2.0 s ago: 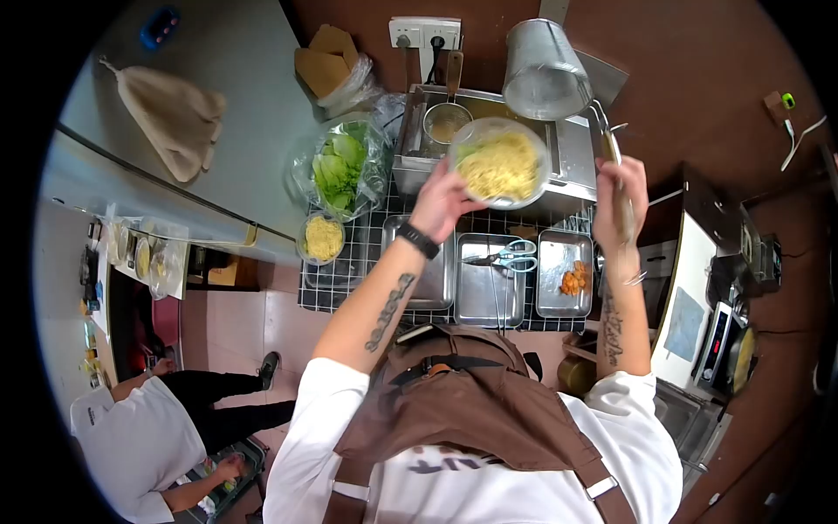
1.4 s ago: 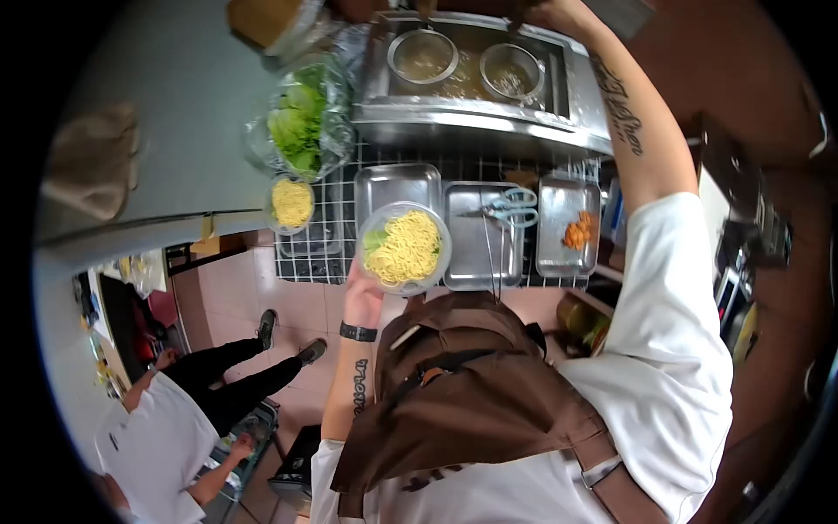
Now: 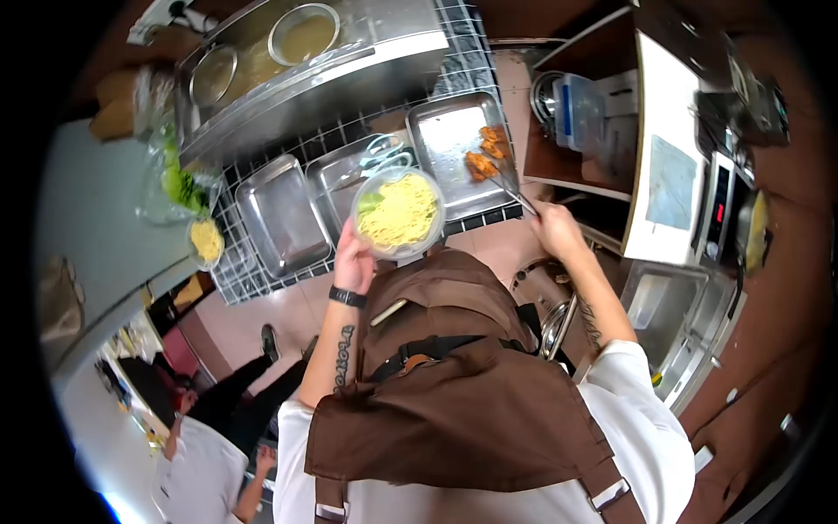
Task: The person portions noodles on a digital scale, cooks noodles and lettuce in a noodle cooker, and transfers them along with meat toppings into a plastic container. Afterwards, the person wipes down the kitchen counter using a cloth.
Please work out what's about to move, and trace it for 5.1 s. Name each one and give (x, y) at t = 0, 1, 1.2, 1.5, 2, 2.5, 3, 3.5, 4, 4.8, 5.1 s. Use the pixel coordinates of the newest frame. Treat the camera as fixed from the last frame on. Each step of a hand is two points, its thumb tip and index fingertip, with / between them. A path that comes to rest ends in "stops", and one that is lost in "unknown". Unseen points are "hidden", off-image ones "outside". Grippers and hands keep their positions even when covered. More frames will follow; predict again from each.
clear plastic container of noodles and lettuce: (398, 212) (403, 186) (402, 193) (402, 199) (405, 201) (409, 202) (416, 203) (419, 209) (409, 196) (361, 225) (285, 278)
metal tongs: (508, 187) (521, 173) (537, 173) (519, 165) (521, 145) (525, 146) (518, 145) (512, 125) (497, 156) (480, 163) (461, 176)
first bunch of browned meat pieces: (481, 165) (422, 192) (420, 198) (418, 204) (420, 208) (426, 210) (432, 212) (434, 217) (425, 202) (381, 230) (297, 276)
second bunch of browned meat pieces: (492, 141) (492, 141) (492, 141) (489, 138) (489, 134) (489, 138) (477, 129) (476, 124) (439, 142) (369, 193) (278, 255)
left hand: (365, 242)/(364, 208) (362, 214)/(369, 181) (361, 218)/(368, 188) (365, 224)/(370, 194) (367, 228)/(372, 199) (372, 229)/(376, 199) (378, 229)/(382, 197) (380, 232)/(385, 201) (371, 221)/(376, 189) (326, 264)/(330, 227) (279, 316)/(276, 289)
right hand: (535, 219)/(535, 206) (577, 203)/(559, 173) (575, 183)/(568, 163) (556, 185)/(553, 172) (554, 164)/(552, 149) (564, 165)/(560, 149) (554, 165)/(548, 151) (552, 133)/(550, 125) (554, 170)/(539, 152) (534, 186)/(527, 169) (494, 201)/(499, 185)

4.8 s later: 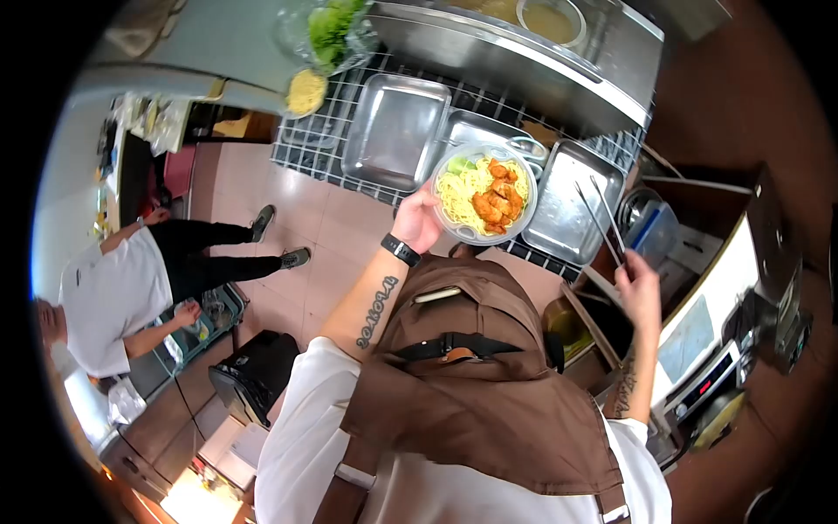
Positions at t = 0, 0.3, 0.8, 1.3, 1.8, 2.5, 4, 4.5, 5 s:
clear plastic container of noodles and lettuce: (483, 193) (369, 179) (318, 144) (322, 142) (322, 142) (322, 142) hidden hidden hidden
metal tongs: (604, 223) (568, 219) (539, 198) (528, 199) (528, 199) hidden hidden hidden hidden
first bunch of browned meat pieces: (495, 210) (382, 186) (327, 146) (333, 141) (333, 141) (333, 141) hidden hidden hidden
second bunch of browned meat pieces: (503, 174) (374, 157) (322, 128) (323, 127) (323, 127) hidden hidden hidden hidden
black plastic bowl: hidden hidden hidden hidden hidden hidden (139, 44) (129, 45) (102, 135)
left hand: (434, 198)/(454, 172) (336, 206)/(350, 182) (295, 164)/(304, 153) (298, 157)/(301, 149) (279, 179)/(284, 174) (176, 222)/(181, 220) (131, 203)/(133, 203) (115, 181)/(118, 181) (96, 145)/(103, 139)
right hand: (621, 268)/(624, 253) (573, 256)/(584, 247) (533, 253)/(551, 238) (393, 238)/(402, 230) (377, 215)/(380, 211) (224, 181)/(228, 180) (133, 51)/(137, 48) (122, 46)/(124, 42) (93, 146)/(94, 144)

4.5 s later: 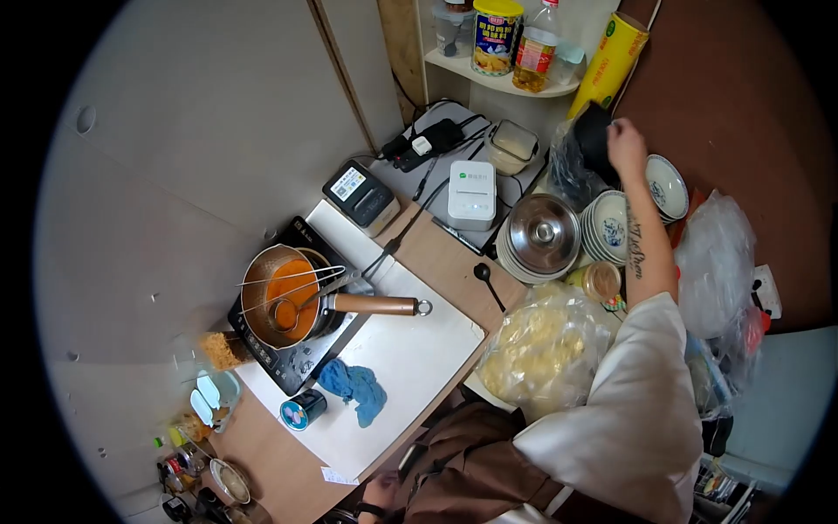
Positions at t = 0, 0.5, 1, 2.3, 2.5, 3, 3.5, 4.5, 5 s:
black plastic bowl: (594, 141) (474, 422) (512, 450) (586, 456) (605, 463) (360, 479) (264, 446) stops
canister with blue lid: (302, 410) (302, 410) (302, 410) (302, 410) (302, 410) (302, 410) (302, 410) (305, 442) (322, 470)
blue cloth: (354, 389) (354, 389) (354, 389) (354, 389) (354, 389) (354, 389) (354, 389) (283, 340) (308, 360)
left hand: (394, 481)/(392, 475) (409, 433)/(445, 418) (505, 480)/(520, 456) (604, 462)/(593, 445) (601, 483)/(590, 454) (353, 508)/(356, 491) (283, 484)/(288, 474) (313, 450)/(271, 438) (328, 479)/(291, 459)
right hand: (614, 128)/(617, 126) (495, 487)/(503, 482) (729, 433)/(737, 429) (735, 425)/(745, 417) (727, 421)/(731, 419) (608, 436)/(610, 430) (395, 457)/(393, 447) (278, 368)/(263, 360) (306, 381)/(288, 374)

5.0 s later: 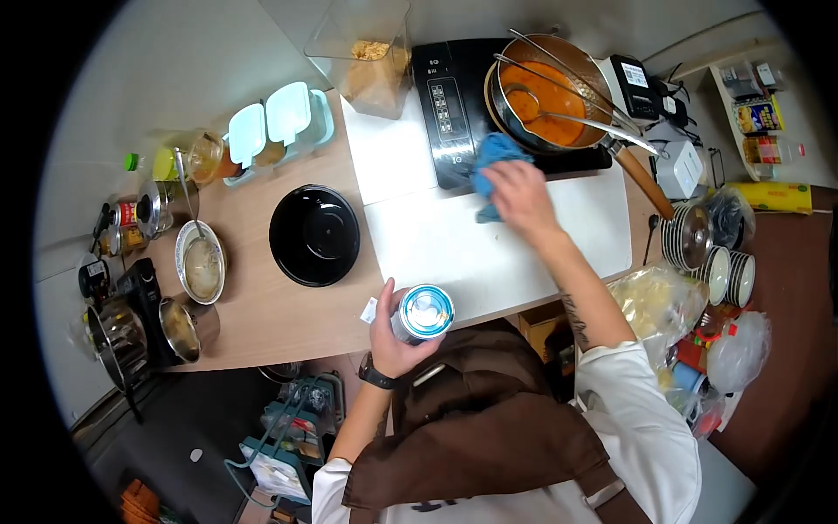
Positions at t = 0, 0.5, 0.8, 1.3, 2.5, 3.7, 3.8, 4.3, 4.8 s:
canister with blue lid: (424, 314) (397, 352) (405, 356) (409, 322) (563, 258) (474, 223) (429, 210) (365, 142) (365, 142)
blue cloth: (498, 170) (438, 204) (503, 229) (456, 233) (591, 223) (591, 223) (591, 223) (591, 223) (531, 242)
left hand: (439, 333)/(389, 279) (415, 373)/(358, 322) (421, 377)/(367, 325) (424, 344)/(371, 290) (521, 329)/(508, 302) (336, 384)/(329, 367) (332, 374)/(327, 356) (363, 332)/(366, 319) (356, 322)/(383, 298)
right hand: (500, 191)/(488, 168) (428, 236)/(424, 209) (510, 257)/(501, 237) (483, 260)/(469, 245) (631, 488)/(637, 491) (453, 244)/(480, 204) (406, 234)/(432, 191) (396, 236)/(419, 184) (526, 259)/(527, 242)

